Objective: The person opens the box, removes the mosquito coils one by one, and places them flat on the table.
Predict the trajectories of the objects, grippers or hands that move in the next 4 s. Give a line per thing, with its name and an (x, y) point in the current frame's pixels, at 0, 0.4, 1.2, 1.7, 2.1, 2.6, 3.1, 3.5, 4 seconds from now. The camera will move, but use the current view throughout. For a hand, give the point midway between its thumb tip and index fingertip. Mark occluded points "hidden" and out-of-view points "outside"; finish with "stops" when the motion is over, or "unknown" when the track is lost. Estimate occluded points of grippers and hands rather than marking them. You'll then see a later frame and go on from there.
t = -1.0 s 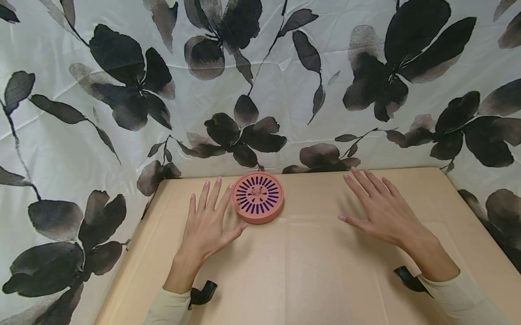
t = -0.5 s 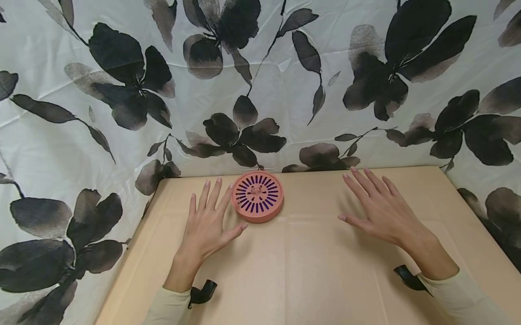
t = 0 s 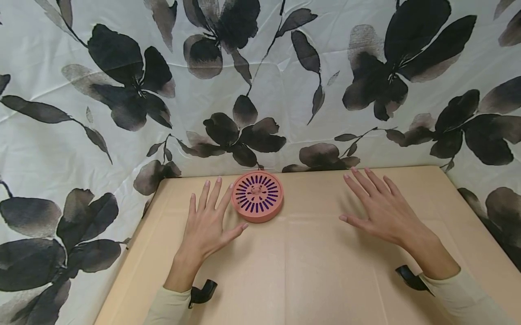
right hand: (344, 198) (343, 200) (341, 197) (339, 194) (336, 193) (332, 196) (321, 198) (307, 197) (296, 195)

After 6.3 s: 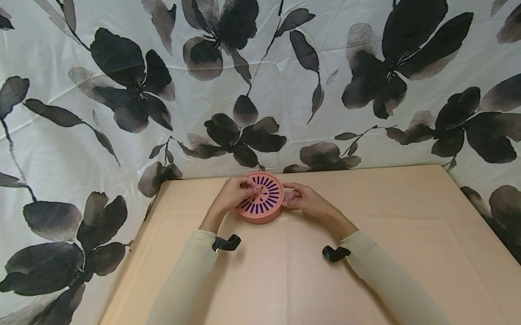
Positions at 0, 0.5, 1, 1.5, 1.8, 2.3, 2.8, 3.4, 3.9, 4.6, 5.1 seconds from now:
pink slotted round lid: (258, 195) (257, 195) (250, 195) (236, 197) (229, 198) (222, 199) (216, 199) (208, 201) (206, 204) (203, 209) (202, 210)
left hand: (256, 191) (254, 189) (246, 190) (231, 191) (225, 193) (217, 193) (210, 194) (202, 197) (198, 200) (197, 203) (196, 204)

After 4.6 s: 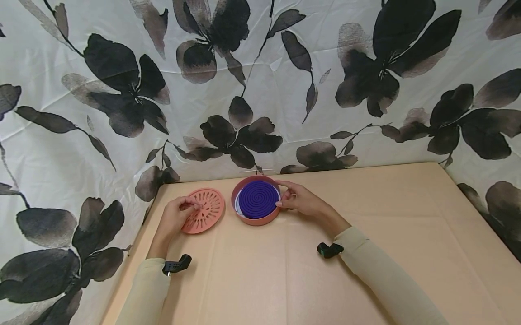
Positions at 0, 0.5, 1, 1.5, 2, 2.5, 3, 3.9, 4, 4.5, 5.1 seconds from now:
left hand: (195, 206) (194, 207) (193, 207) (192, 209) (193, 204) (202, 198) (217, 196) (233, 195) stops

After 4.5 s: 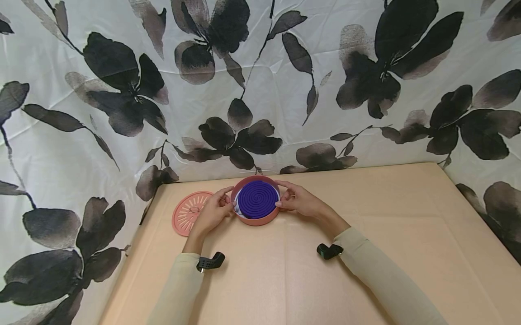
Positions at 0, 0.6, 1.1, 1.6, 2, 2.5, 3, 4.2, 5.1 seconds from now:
right hand: (274, 194) (274, 194) (273, 193) (274, 189) (268, 184) (263, 182) (260, 182) (256, 187) (255, 183)

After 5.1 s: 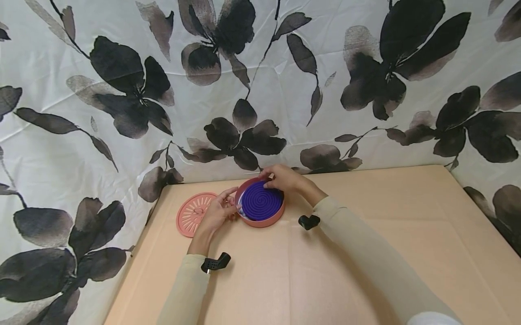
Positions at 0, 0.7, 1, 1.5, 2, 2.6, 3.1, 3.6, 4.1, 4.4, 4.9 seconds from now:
purple mosquito coil: (262, 200) (262, 199) (264, 195) (264, 194) (265, 194) (267, 194) (267, 193) (269, 192) (276, 187) (280, 185) (287, 186)
right hand: (260, 183) (262, 182) (265, 180) (269, 184) (272, 182) (275, 181) (276, 183) (278, 184) (284, 179) (289, 177) (296, 177)

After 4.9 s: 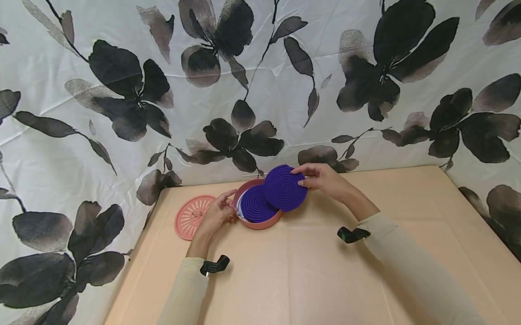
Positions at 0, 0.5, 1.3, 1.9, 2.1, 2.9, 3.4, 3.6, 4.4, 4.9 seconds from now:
purple mosquito coil: (286, 188) (295, 188) (306, 181) (305, 186) stops
right hand: (295, 178) (304, 177) (314, 171) (313, 176) (313, 177) (311, 180) (312, 181) (313, 181) (314, 179) (316, 179)

